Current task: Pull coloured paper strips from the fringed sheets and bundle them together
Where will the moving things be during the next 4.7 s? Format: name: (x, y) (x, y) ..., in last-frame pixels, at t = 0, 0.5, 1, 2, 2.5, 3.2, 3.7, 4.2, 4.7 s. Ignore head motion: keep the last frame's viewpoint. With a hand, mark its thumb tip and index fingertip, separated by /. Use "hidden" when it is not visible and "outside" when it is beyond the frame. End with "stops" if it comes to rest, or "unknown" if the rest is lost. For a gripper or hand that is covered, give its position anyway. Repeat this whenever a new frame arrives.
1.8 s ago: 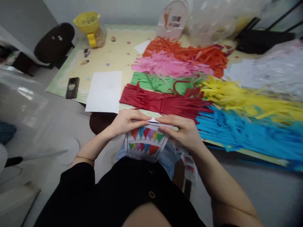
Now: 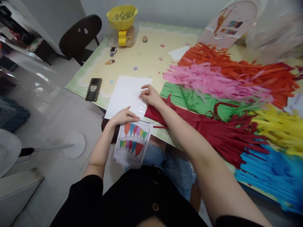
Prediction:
packet with colourful tassel picture: (132, 143) (175, 163) (203, 191) (248, 217) hidden hidden hidden hidden hidden
left hand: (139, 121)/(139, 121) (174, 131)/(169, 125) (207, 155)/(209, 152) (284, 208)/(255, 191) (177, 127)/(175, 127) (200, 124)/(201, 115) (182, 112)/(182, 105) (189, 127)/(195, 125) (185, 119)/(184, 117)
right hand: (142, 98)/(141, 89) (201, 128)/(219, 108) (224, 161)/(252, 150) (270, 198)/(257, 178) unknown

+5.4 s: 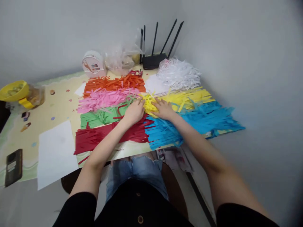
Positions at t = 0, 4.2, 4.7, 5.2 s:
left hand: (141, 108)/(143, 102) (98, 112)/(98, 114) (71, 131)/(76, 129) (80, 130)/(83, 125)
right hand: (151, 110)/(151, 102) (160, 110)/(159, 105) unknown

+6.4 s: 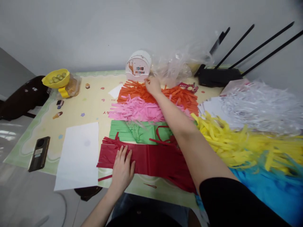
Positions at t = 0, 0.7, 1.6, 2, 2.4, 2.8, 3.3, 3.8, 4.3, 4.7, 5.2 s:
left hand: (131, 160)/(131, 151) (132, 160)/(132, 151) (133, 161)/(132, 150) (120, 144)/(123, 141) (109, 142)/(115, 139) (151, 173)/(151, 161) (145, 154)/(143, 154) (144, 146)/(141, 142) (148, 158)/(147, 151) (149, 157)/(147, 151) (141, 148)/(138, 147)
right hand: (145, 82)/(144, 81) (136, 92)/(137, 87) (159, 174)/(151, 164) (157, 175)/(153, 161) (161, 175)/(155, 165) (163, 170)/(162, 169) (164, 158)/(162, 154) (161, 147)/(163, 142) (160, 150)/(159, 143) (165, 159)/(162, 151) (163, 149)/(163, 148)

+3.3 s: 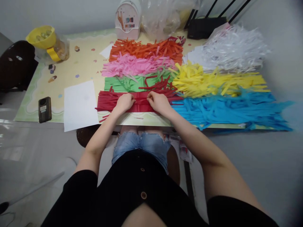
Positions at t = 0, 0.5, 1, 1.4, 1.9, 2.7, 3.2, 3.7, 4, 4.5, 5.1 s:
red fringed paper tassel bundle: hidden hidden hidden hidden hidden hidden hidden hidden hidden (138, 94) (137, 44)
left hand: (133, 100)/(132, 102) (133, 95)/(131, 94) (136, 101)/(136, 100) (136, 100)/(135, 99) (130, 96)/(129, 98) (135, 97)/(135, 97) (135, 94)/(136, 93) (131, 91)/(132, 92) (133, 93)/(133, 92) (136, 92)/(136, 94) (124, 40)/(125, 42)
right hand: (149, 99)/(147, 98) (147, 93)/(149, 91) (145, 93)/(145, 91) (149, 100)/(148, 99) (148, 94)/(149, 96) (143, 95)/(142, 96) (145, 94)/(145, 94) (147, 90)/(147, 90) (145, 93)/(145, 90) (140, 98)/(139, 96) (128, 105)/(129, 97)

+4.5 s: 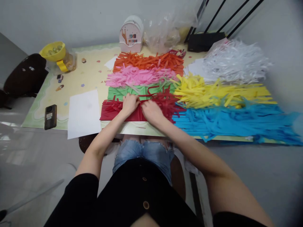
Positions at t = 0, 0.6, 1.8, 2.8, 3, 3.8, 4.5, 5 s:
red fringed paper tassel bundle: (140, 103) (139, 59) (98, 100) (140, 117) (141, 117) (138, 119) (117, 142) (105, 144)
left hand: (138, 101)/(138, 102) (128, 56)/(128, 57) (126, 98)/(131, 100) (130, 115)/(133, 111) (129, 117)/(132, 116) (130, 123)/(132, 122) (107, 135)/(113, 129) unknown
right hand: (143, 107)/(142, 105) (130, 113)/(131, 106) (149, 120)/(150, 122) (154, 113)/(151, 110) (152, 113)/(152, 113) (144, 126)/(138, 120) (106, 136)/(109, 134) (105, 99)/(104, 100)

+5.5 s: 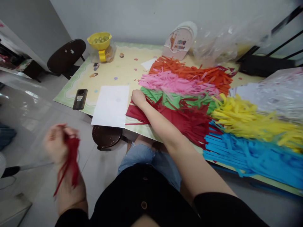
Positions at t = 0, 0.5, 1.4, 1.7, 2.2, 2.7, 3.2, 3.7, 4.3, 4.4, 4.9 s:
red fringed paper tassel bundle: (125, 138) (115, 136) (152, 121) (164, 127) (167, 132) (177, 135) (174, 143) (170, 150) (94, 81) (104, 93) (106, 95)
right hand: (133, 96)/(134, 95) (128, 99)/(130, 96) (156, 112)/(154, 111) (167, 115)/(166, 113) (171, 115)/(170, 115) (176, 116)/(173, 115) (174, 127)/(168, 123) (174, 135)/(171, 131) (175, 126)/(173, 120) (172, 127)/(170, 120) (170, 128)/(166, 124)

